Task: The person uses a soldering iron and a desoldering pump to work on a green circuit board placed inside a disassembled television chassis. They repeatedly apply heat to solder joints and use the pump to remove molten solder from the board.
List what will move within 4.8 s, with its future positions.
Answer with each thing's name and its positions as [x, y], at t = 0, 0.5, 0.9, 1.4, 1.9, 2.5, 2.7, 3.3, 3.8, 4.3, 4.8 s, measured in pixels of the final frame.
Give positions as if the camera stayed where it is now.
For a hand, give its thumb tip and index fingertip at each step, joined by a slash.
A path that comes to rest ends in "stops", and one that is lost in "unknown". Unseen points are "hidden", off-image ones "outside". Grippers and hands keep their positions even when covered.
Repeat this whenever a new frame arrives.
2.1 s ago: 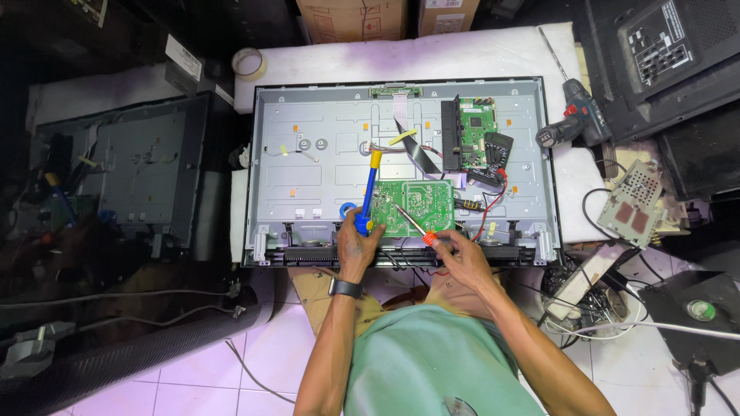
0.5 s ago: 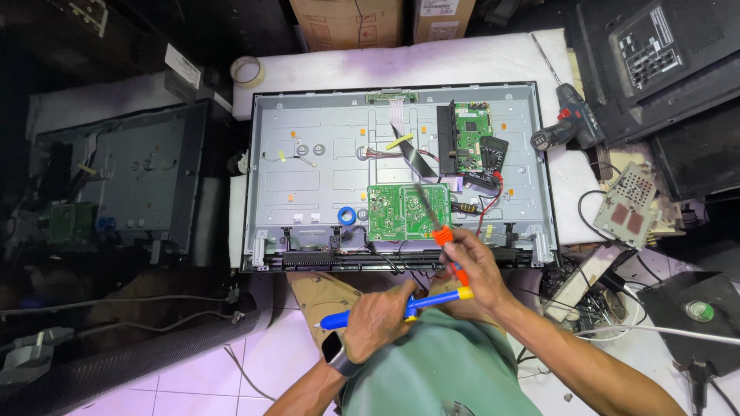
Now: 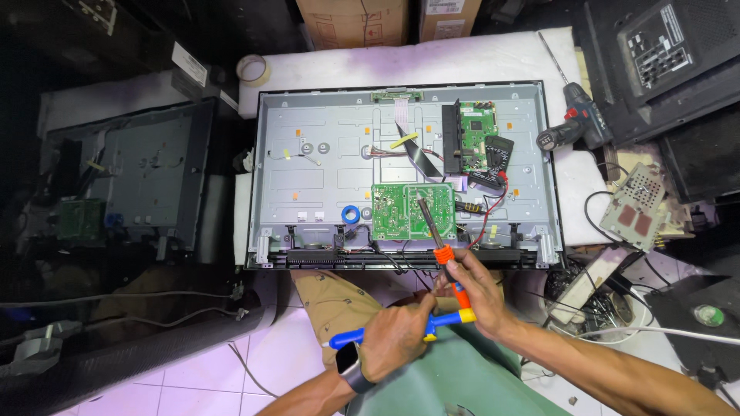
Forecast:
orange-handled soldering iron: [444, 255] [437, 261] [436, 230] [425, 240] [426, 243] [422, 245] [424, 241] stops
blue and yellow desoldering pump: [402, 327] [399, 337] [404, 309] [358, 250] [325, 238] [340, 207] stops
left hand: [419, 333]/[426, 308] [425, 329]/[436, 311] [415, 319]/[423, 293] [378, 274]/[363, 257] [351, 235]/[333, 224] [365, 196]/[344, 191] [367, 197]/[345, 191] stops
right hand: [449, 265]/[440, 258] [442, 268]/[437, 273] [439, 238]/[435, 236] [427, 249]/[429, 244] [428, 251]/[433, 246] [421, 254]/[428, 247] [424, 251]/[431, 242] [424, 253]/[430, 243] [425, 251]/[429, 237] stops

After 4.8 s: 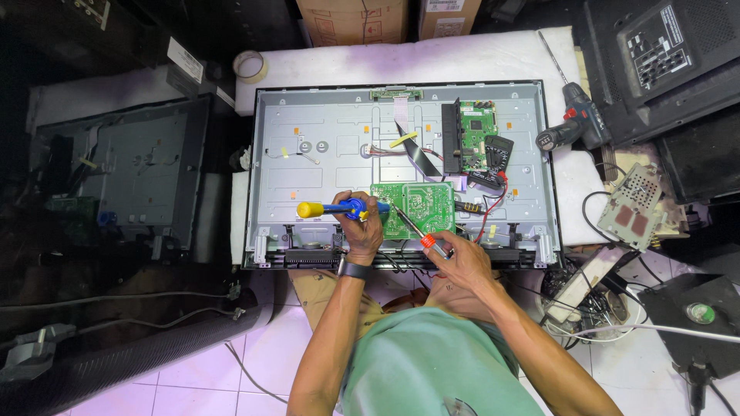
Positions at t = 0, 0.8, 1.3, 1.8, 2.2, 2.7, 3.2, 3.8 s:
orange-handled soldering iron: [428, 242] [425, 241] [432, 233] [428, 240] [431, 240] [416, 249] [408, 253] [408, 256]
right hand: [428, 252]/[432, 237] [426, 251]/[430, 239] [435, 243]/[435, 228] [430, 249]/[432, 235] [433, 249]/[434, 236] [416, 258]/[421, 251] [407, 261]/[415, 255] [407, 263]/[414, 257]

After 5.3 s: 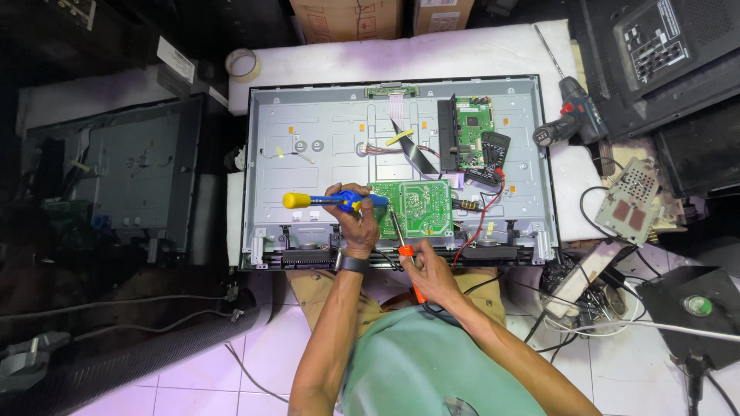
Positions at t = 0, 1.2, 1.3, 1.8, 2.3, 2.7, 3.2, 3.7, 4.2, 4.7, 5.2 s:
orange-handled soldering iron: [406, 252] [435, 258] [435, 258] [433, 250] [449, 237] [451, 259] [436, 273] [483, 217] [458, 230] [432, 238] [433, 239]
blue and yellow desoldering pump: [336, 201] [348, 237] [331, 238] [365, 250] [392, 307] [384, 327] [388, 347] [413, 300] [375, 222] [357, 203] [373, 190]
left hand: [366, 197]/[340, 185] [383, 224]/[358, 207] [368, 234]/[341, 217] [378, 277]/[360, 264] [380, 316]/[385, 302] [382, 323]/[395, 309] [413, 337]/[423, 318] [406, 313]/[415, 288] [378, 250]/[369, 236] [371, 227]/[361, 221] [382, 217]/[373, 214]
right hand: [404, 260]/[412, 254] [434, 269]/[440, 261] [432, 268]/[439, 260] [434, 260]/[438, 248] [460, 245]/[441, 236] [444, 268]/[440, 276] [418, 289]/[412, 305] [470, 221]/[453, 240] [457, 231]/[456, 245] [433, 244]/[438, 237] [434, 245]/[438, 239]

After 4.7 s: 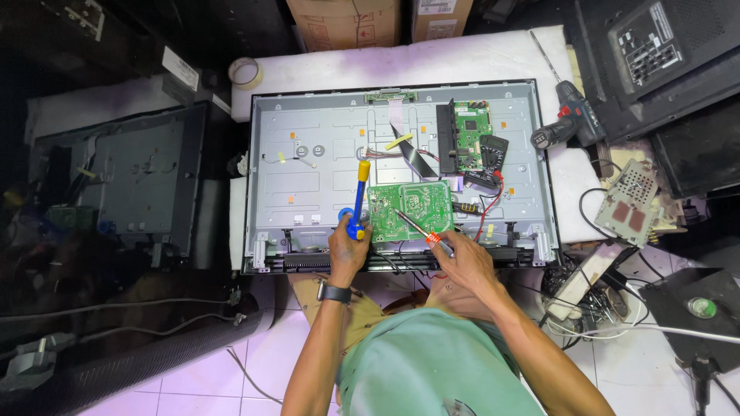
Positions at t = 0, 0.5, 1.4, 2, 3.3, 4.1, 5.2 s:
blue and yellow desoldering pump: [358, 206] [374, 193] [378, 190] [378, 189] [379, 186] [365, 201] [364, 207]
left hand: [372, 229]/[362, 223] [383, 220]/[374, 217] [384, 218]/[376, 215] [384, 218]/[375, 214] [384, 217]/[375, 213] [381, 235]/[360, 223] [379, 238]/[360, 233]
right hand: [433, 245]/[439, 239] [434, 247]/[439, 241] [432, 244]/[437, 239] [428, 246]/[434, 243] [428, 244]/[433, 243] [423, 255]/[430, 252] [436, 242]/[439, 234]

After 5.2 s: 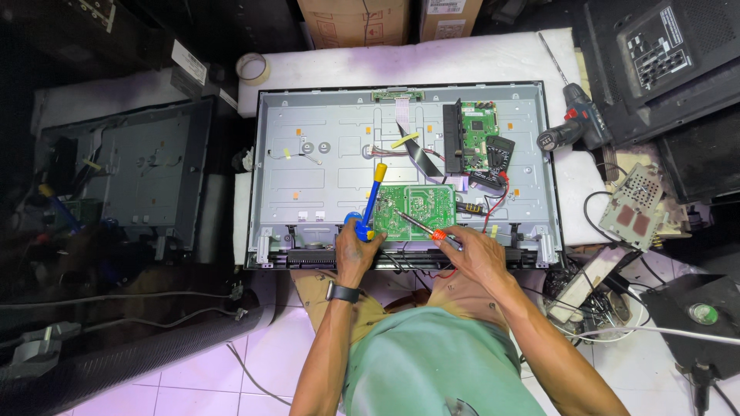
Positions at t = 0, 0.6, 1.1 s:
right hand: [441, 242]/[445, 234] [430, 253]/[433, 246] [432, 254]/[435, 246]

